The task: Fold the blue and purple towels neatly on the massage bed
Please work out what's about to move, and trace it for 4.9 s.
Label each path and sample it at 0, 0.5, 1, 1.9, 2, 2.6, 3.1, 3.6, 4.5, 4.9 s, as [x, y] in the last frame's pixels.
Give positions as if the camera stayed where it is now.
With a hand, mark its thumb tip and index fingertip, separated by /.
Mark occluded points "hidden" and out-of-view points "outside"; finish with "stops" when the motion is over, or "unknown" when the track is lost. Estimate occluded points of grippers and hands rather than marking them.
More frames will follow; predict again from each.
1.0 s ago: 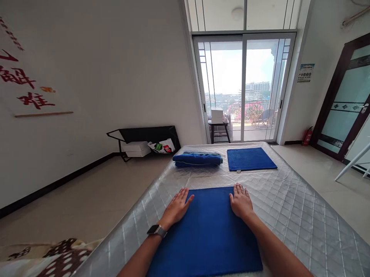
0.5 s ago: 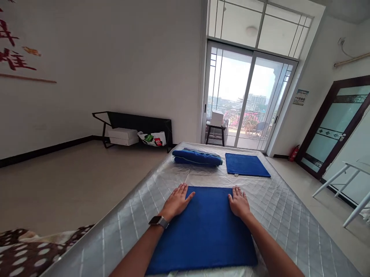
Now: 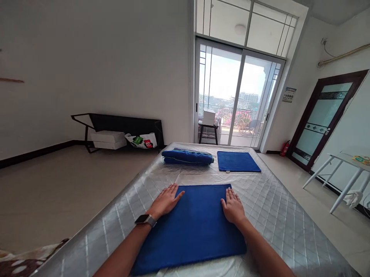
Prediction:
left hand: [182, 191]/[176, 184] [226, 204]/[225, 194] [179, 210]/[175, 197] [219, 217]/[217, 201] [229, 222]/[226, 206] [167, 227]/[163, 210] [217, 233]/[214, 215] [205, 239]/[202, 218] [155, 256]/[160, 233] [143, 265]/[146, 268]
right hand: [222, 197]/[226, 188] [222, 200]/[225, 189] [222, 196]/[226, 188] [225, 212]/[229, 200] [225, 213]/[228, 200] [225, 213]/[228, 198] [223, 228]/[227, 211] [222, 227]/[227, 210] [232, 236]/[230, 220] [239, 248]/[235, 252]

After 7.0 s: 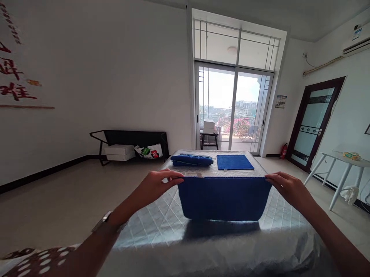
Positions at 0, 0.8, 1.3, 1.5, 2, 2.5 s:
blue towel with white tag: [224, 198] [237, 164] [233, 156] [233, 161] stops
left hand: [184, 180]/[184, 178] [219, 144]/[217, 147] [220, 161]/[221, 162] [219, 170]/[220, 171] [205, 181]/[207, 183] [180, 192]/[182, 195]
right hand: [269, 179]/[263, 176] [259, 146]/[257, 147] [252, 160]/[250, 161] [252, 168]/[249, 169] [245, 170]/[242, 169] [209, 162]/[210, 162]

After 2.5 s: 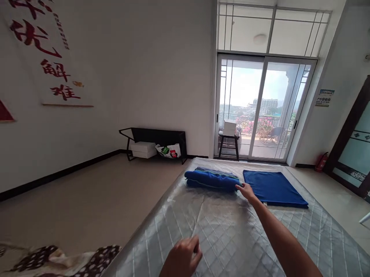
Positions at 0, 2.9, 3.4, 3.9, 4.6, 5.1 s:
blue towel with green trim: [212, 178] [244, 239] [238, 268] [240, 269] stops
left hand: [196, 247]/[198, 254] outside/[84, 275] unknown
right hand: [237, 185]/[237, 185] outside outside outside [288, 222]/[289, 211] unknown

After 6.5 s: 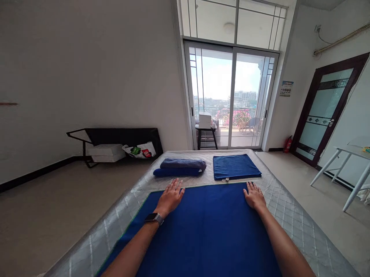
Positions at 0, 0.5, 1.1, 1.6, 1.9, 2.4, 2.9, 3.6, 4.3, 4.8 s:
left hand: [185, 190]/[183, 182] [190, 197]/[187, 189] [165, 198]/[160, 191] [222, 214]/[221, 200] [164, 219]/[164, 206] [149, 221]/[145, 208] [166, 215]/[160, 203] [140, 249]/[149, 233] [157, 244]/[151, 221] [240, 248]/[234, 224]
right hand: [244, 188]/[247, 181] [244, 188]/[247, 181] [247, 193]/[249, 185] [248, 200]/[251, 191] [249, 200]/[251, 190] [252, 207]/[254, 196] [252, 214]/[255, 202] [250, 213]/[254, 201] unknown

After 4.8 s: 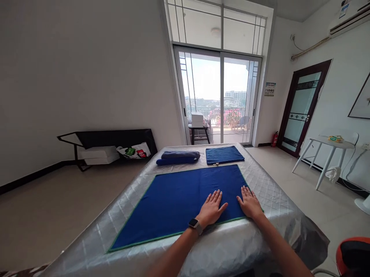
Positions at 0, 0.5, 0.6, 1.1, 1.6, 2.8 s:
left hand: [224, 203]/[221, 192] [135, 228]/[138, 219] [137, 226]/[138, 217] [175, 191]/[171, 185] [151, 201]/[153, 191] [252, 218]/[246, 209]
right hand: [237, 195]/[241, 186] [237, 195]/[241, 186] [238, 196]/[242, 187] [232, 180]/[235, 174] [233, 178]/[235, 173] [232, 170]/[233, 165]

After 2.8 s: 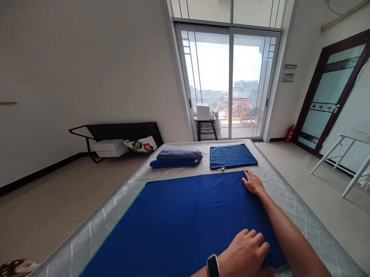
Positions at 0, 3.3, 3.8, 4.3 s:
blue towel with green trim: [194, 222] outside hidden hidden
left hand: [276, 274]/[266, 253] [38, 273]/[73, 249] outside outside
right hand: [242, 178]/[244, 171] [194, 160]/[191, 162] [209, 173]/[210, 165] [224, 191]/[225, 181]

